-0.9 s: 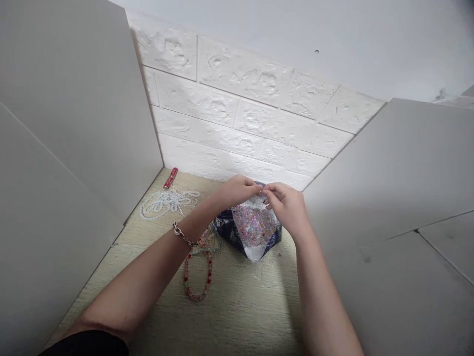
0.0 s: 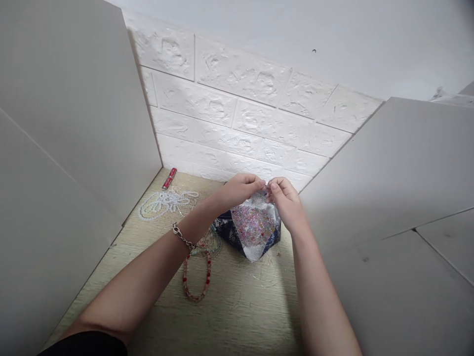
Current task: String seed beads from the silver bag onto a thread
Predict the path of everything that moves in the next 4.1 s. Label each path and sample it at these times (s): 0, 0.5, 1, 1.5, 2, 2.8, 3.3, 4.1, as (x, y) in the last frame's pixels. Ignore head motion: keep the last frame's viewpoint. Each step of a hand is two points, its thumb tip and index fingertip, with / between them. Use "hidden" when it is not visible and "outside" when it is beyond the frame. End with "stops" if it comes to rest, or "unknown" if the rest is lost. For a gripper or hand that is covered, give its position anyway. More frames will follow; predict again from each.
left hand: (266, 182)/(264, 194) (269, 184)/(268, 194) (269, 185)/(270, 194) (268, 185)/(269, 194) (270, 185)/(269, 193) (268, 186)/(268, 195) (270, 186)/(267, 195) (273, 199)/(277, 206)
right hand: (270, 183)/(270, 189) (271, 186)/(269, 183) (269, 187)/(268, 182) (269, 187)/(268, 183) (269, 186)/(270, 182) (266, 189)/(265, 185) (266, 189)/(266, 188) (285, 182)/(284, 186)

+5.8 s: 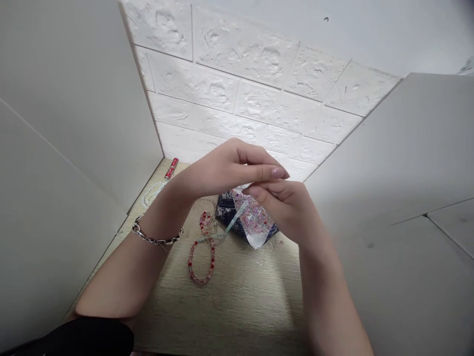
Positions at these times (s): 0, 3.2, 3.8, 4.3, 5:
red and teal bead strand: (207, 247) (287, 297) (272, 281) (258, 272) (236, 266)
left hand: (279, 172)/(281, 182) (221, 206)/(225, 206) (219, 214)/(218, 209) (216, 220)/(221, 214) (220, 212)/(218, 203)

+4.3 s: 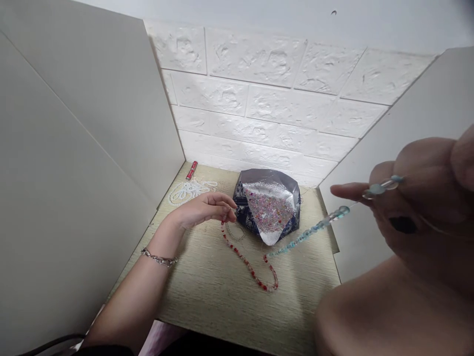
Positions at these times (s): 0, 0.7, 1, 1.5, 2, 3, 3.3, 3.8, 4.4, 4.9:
red and teal bead strand: (268, 263) (246, 254) (245, 253) (245, 244) (245, 244) (246, 247) (245, 248) (243, 249) (245, 247) (247, 247)
left hand: (230, 214)/(234, 209) (232, 206)/(231, 199) (232, 204)/(240, 201) (233, 202)/(241, 194) (231, 201)/(232, 181) (230, 207)/(236, 187) (230, 209)/(232, 194) (212, 215)/(216, 210) (225, 203)/(235, 193) (226, 235)/(228, 246)

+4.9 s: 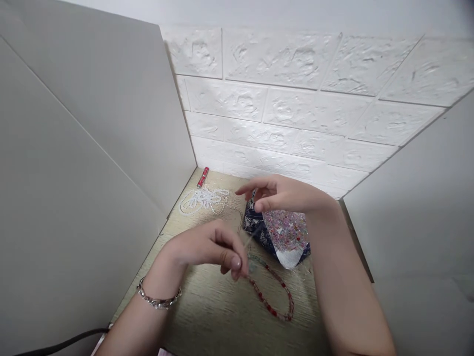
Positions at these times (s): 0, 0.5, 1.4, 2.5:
red and teal bead strand: (270, 285) (254, 294) (261, 311) (257, 291)
white bead strand: (204, 200) (204, 200) (190, 217) (208, 235)
left hand: (243, 266)/(246, 278) (220, 346)/outside (238, 332)/(236, 348) (238, 327)/(235, 341)
right hand: (247, 208)/(234, 195) (198, 209)/(208, 184) (209, 229)/(206, 232) (213, 168)/(212, 167)

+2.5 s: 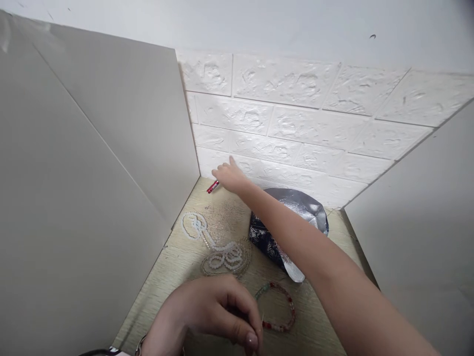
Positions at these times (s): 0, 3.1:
red and teal bead strand: (275, 307) (269, 314)
small red tube: (214, 185) (231, 187)
left hand: (261, 347)/outside outside
right hand: (219, 179)/(217, 178) (232, 236)/(230, 233)

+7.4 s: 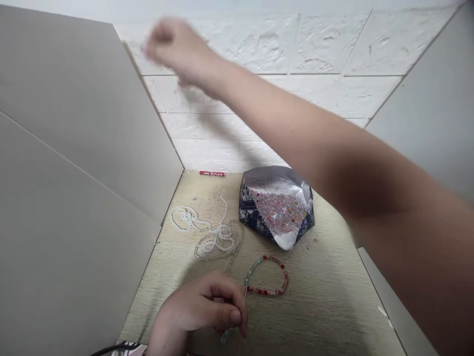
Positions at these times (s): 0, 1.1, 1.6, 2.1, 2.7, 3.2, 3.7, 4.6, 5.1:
red and teal bead strand: (263, 280) (260, 293) (260, 283) (259, 283) (259, 284) (247, 289) (244, 288) stops
white bead strand: (207, 233) (189, 238) (196, 254) stops
left hand: (243, 318)/(240, 340) (229, 315)/(233, 335) (238, 311)/(241, 329) (239, 306)/(240, 328) (240, 306)/(239, 328) (207, 238)/(210, 241) (188, 232)/(193, 232) (199, 243)/(192, 242) (176, 229)/(207, 242)
right hand: (152, 66)/(188, 105) (204, 259)/(200, 259) (206, 230)/(211, 221) (213, 197)/(213, 195) (219, 213)/(219, 220) (212, 225)/(208, 228) (201, 231)/(202, 235) (212, 224)/(213, 227) (204, 227)/(202, 232)

